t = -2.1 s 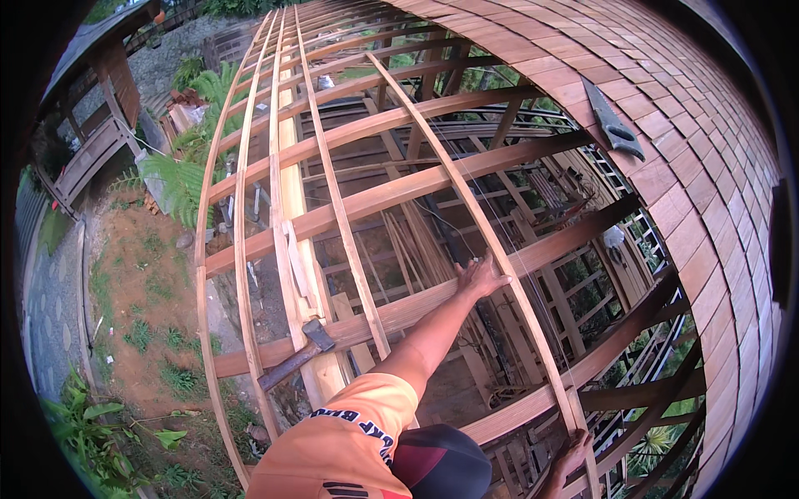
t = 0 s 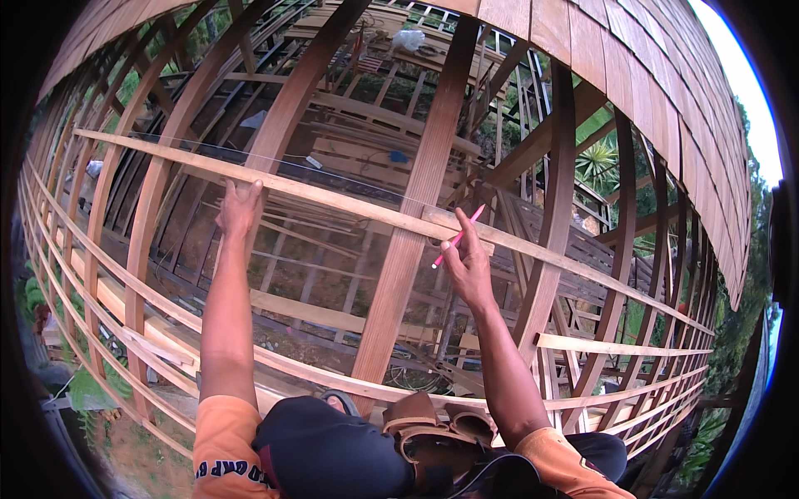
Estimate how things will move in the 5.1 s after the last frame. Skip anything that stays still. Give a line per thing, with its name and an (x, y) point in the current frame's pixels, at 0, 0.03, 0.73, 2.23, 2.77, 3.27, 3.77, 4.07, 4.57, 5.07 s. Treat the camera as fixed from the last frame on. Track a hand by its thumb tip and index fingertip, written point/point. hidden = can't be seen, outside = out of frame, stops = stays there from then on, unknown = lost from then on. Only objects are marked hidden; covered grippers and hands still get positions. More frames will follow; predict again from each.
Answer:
pink pencil: (458, 236) (459, 239) (450, 237) (535, 435) hidden hidden hidden hidden hidden hidden
hatchet with wooden handle: (206, 409) (206, 409) (206, 409) (206, 409) (206, 409) (206, 409) (216, 399) (208, 389) (224, 368) hidden
right hand: (440, 248)/(458, 219) (440, 252)/(456, 222) (433, 229)/(438, 230) (523, 494)/(509, 449) unknown

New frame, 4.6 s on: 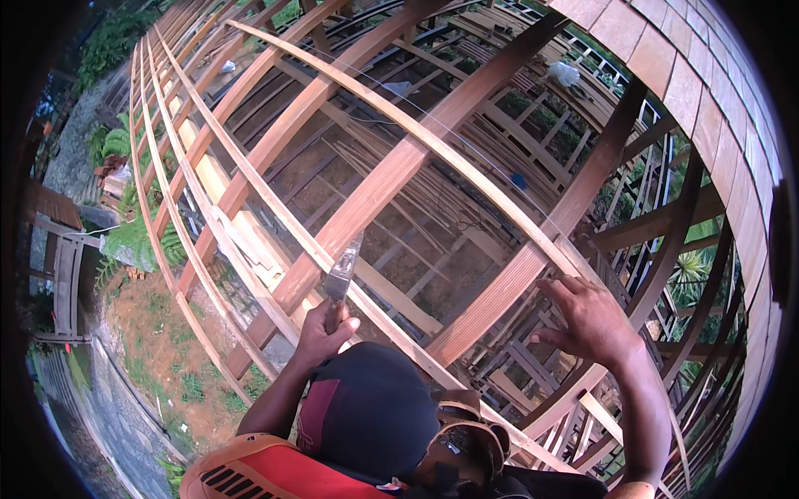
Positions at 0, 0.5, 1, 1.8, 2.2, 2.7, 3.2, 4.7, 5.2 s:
hatchet with wooden handle: (338, 284) (142, 383) hidden (395, 155) (313, 134) (216, 184) (222, 198) (207, 141) hidden
hand saw with grey handle: outside outside outside outside outside outside outside outside (651, 399)
left hand: (356, 323)/(342, 325) (206, 384)/(187, 361) unknown
right hand: (535, 343)/(544, 289) (505, 386)/(505, 355) (503, 351)/(508, 320) (484, 305)/(539, 308) (513, 340)/(521, 345) (529, 331)/(539, 331) (530, 341)/(547, 329) outside (545, 479)/(560, 476)

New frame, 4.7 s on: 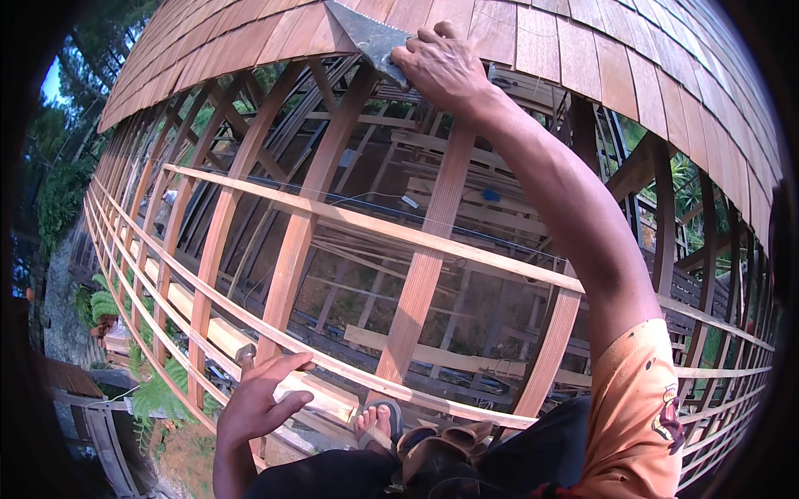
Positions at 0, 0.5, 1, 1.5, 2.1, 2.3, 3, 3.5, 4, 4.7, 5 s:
long light wooden batten: (327, 211) (419, 239) (426, 289) (434, 294) (392, 282) (395, 281) (423, 299) (425, 304) (426, 306) (420, 305) (430, 306)
hand saw with grey handle: (372, 41) (705, 368) (700, 399) hidden (654, 415) (634, 394) (632, 402) (625, 342) (625, 339) (619, 362) (621, 339)
left hand: (316, 395)/(311, 354) (499, 294)/(507, 265) (537, 344)/(525, 319) (538, 322)/(517, 318) (547, 328)/(524, 318) (555, 321)/(537, 296) (572, 334)/(569, 296) (573, 335)/(572, 298) (573, 338)/(573, 300) (570, 332)/(568, 296) (566, 312)/(557, 281)
right hand: (420, 63)/(417, 55) (654, 454)/(663, 443) (647, 487)/(649, 478) outside (602, 473)/(607, 474) (593, 441)/(601, 442) (580, 460)/(590, 455) (590, 390)/(596, 395) (592, 393)/(596, 399) (576, 423)/(583, 428) (587, 392)/(592, 401)

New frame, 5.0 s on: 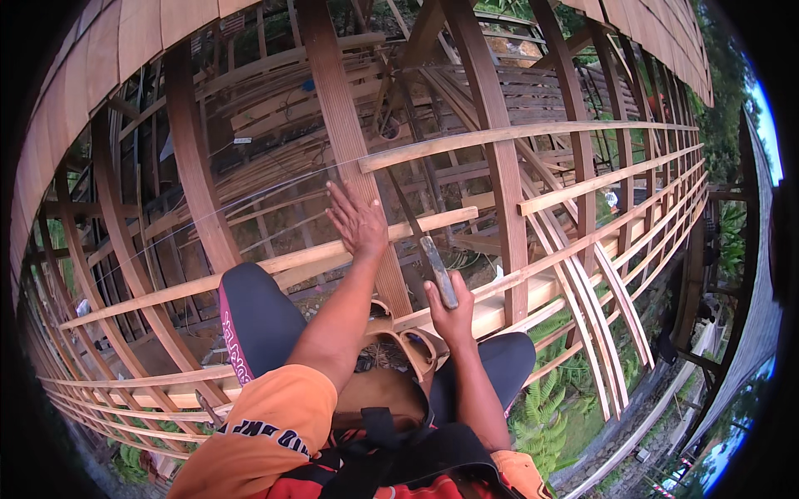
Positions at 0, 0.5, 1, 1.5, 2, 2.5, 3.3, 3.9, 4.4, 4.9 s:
hand saw with grey handle: (421, 237) (415, 231) (412, 223) (414, 225) (419, 232) (418, 237) (441, 318) stops
right hand: (427, 290)/(439, 294) (423, 290)/(436, 296) (418, 276)/(431, 281) (421, 283)/(432, 290) (422, 280)/(435, 287) (427, 283)/(439, 291) (452, 371)/(464, 372) (456, 377)/(466, 377) (458, 383)/(470, 386) (454, 376)/(462, 372)

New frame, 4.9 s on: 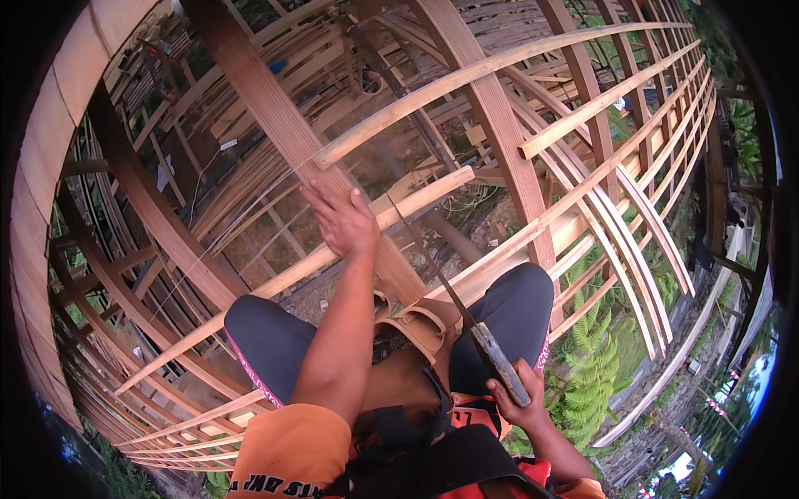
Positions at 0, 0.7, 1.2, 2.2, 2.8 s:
hand saw with grey handle: (463, 309) (432, 251) (441, 263) (447, 287) (491, 301)
right hand: (481, 369)/(490, 364) (449, 299)/(462, 298) (456, 318)/(469, 315) (459, 332)/(471, 330) (503, 364)/(514, 362)

